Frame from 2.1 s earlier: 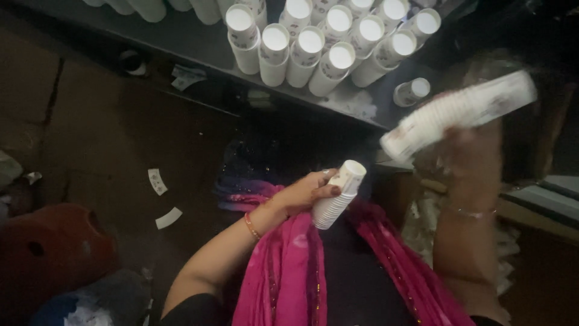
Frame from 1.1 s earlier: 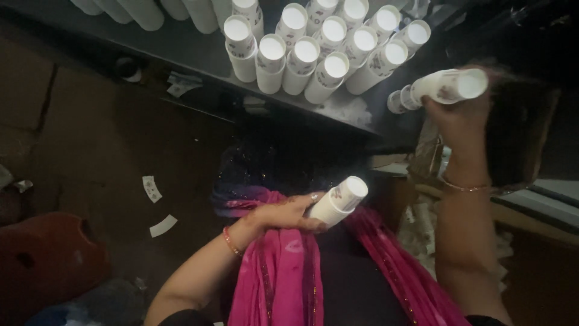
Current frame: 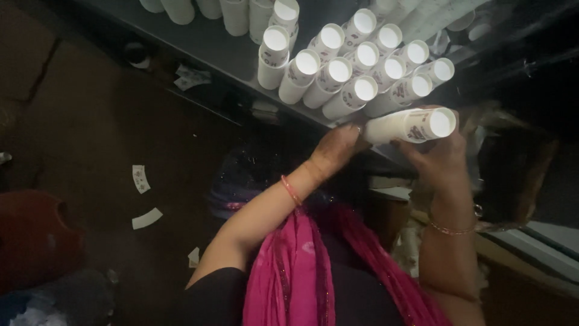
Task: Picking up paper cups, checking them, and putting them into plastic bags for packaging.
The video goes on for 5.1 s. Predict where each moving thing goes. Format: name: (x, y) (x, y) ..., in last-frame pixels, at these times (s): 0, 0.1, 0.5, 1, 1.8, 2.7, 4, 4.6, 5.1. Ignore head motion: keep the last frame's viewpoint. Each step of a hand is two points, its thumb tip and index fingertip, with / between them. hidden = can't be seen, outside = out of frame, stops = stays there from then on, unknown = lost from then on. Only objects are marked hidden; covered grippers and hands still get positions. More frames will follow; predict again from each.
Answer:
short stack of white paper cups: (384, 129) (377, 126) (362, 117) (358, 116) (406, 98) stops
long stack of white paper cups: (425, 124) (419, 119) (412, 107) (409, 106) (447, 145) (365, 124) (433, 108) stops
printed paper cup stack: (235, 15) (235, 15) (235, 15) (235, 15) (235, 15) (235, 15) (396, 158) (386, 109) (384, 110)
left hand: (369, 147)/(365, 136) (356, 140)/(351, 137) (344, 133)/(347, 130) (350, 137)/(367, 120) (368, 142)/(378, 129) (301, 119)/(302, 123) (359, 168)/(357, 146) (350, 134)/(347, 132) (370, 129)/(365, 127)
right hand: (393, 144)/(419, 111) (387, 136)/(415, 108) (381, 123)/(413, 95) (380, 123)/(411, 92) (418, 153)/(454, 130) (356, 139)/(369, 117) (368, 170)/(384, 137) (378, 129)/(390, 110) (376, 130)/(388, 112)

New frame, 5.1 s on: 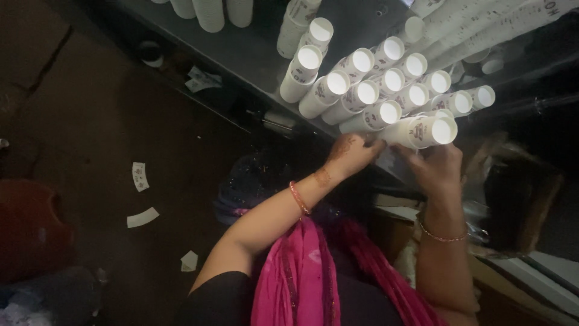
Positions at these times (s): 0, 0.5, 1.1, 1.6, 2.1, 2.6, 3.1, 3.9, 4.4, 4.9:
printed paper cup stack: (419, 131) (471, 170) (385, 143) (405, 127) stops
tall paper cup stack marked HOT: (209, 14) (209, 14) (209, 14) (209, 14) (209, 14) (209, 14) outside outside (313, 87) (481, 140)
small printed paper cup: (434, 151) (434, 151) (434, 151) (434, 151) (405, 174) (303, 165) hidden hidden hidden hidden
left hand: (387, 145)/(380, 142) (388, 151)/(384, 148) (302, 118)/(298, 118) (233, 22)/(215, 17) (225, 43)/(221, 43) (315, 173)/(307, 162) (34, 272)/(46, 277) outside (311, 118)/(311, 101) (393, 143)/(396, 128)
right hand: (395, 146)/(408, 129) (434, 170)/(458, 152) (371, 153)/(387, 135) (457, 161)/(471, 149) (397, 168)/(413, 164) (320, 141)/(310, 150) (307, 153)/(298, 159) (360, 157)/(348, 161) (383, 173)/(377, 163) (410, 147)/(423, 122)

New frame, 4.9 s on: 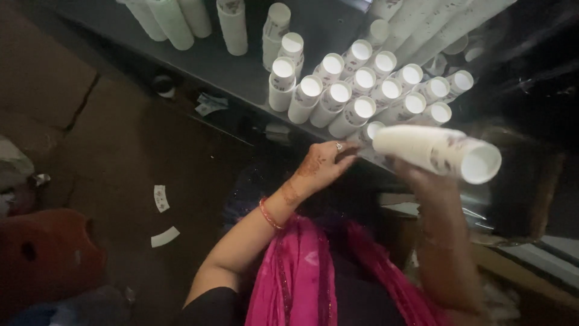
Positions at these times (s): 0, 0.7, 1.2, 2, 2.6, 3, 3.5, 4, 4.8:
tall paper cup stack marked HOT: (434, 152) (414, 126) (445, 132) (381, 142) (384, 125) stops
single paper cup marked HOT: hidden hidden hidden (417, 104) (417, 104) (404, 91) (383, 138) (350, 164) (354, 168)
left hand: (356, 162)/(358, 146) (369, 142)/(363, 142) (382, 142)/(378, 146) (341, 159)/(341, 156) (295, 125)/(300, 123) (311, 138)/(315, 135) (360, 147)/(361, 139) (342, 168)/(343, 166) (339, 166)/(343, 166)
right hand: (377, 162)/(386, 137) (385, 140)/(396, 119) (404, 141)/(426, 121) (365, 158)/(377, 142) (410, 108)/(420, 91) (392, 102)/(397, 89) (393, 149)/(404, 135) (396, 134)/(401, 122) (377, 162)/(377, 140)

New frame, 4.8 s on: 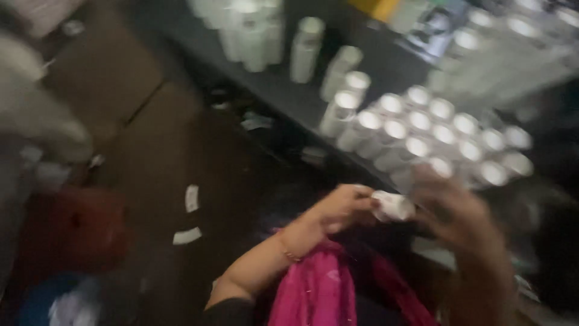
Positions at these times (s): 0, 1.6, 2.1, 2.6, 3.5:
left hand: (377, 201)/(381, 203) (257, 174)/(256, 171) (358, 181)/(356, 176) (346, 177)/(344, 184) (407, 220)/(409, 194)
right hand: (419, 204)/(423, 184) (488, 168)/(492, 158) unknown

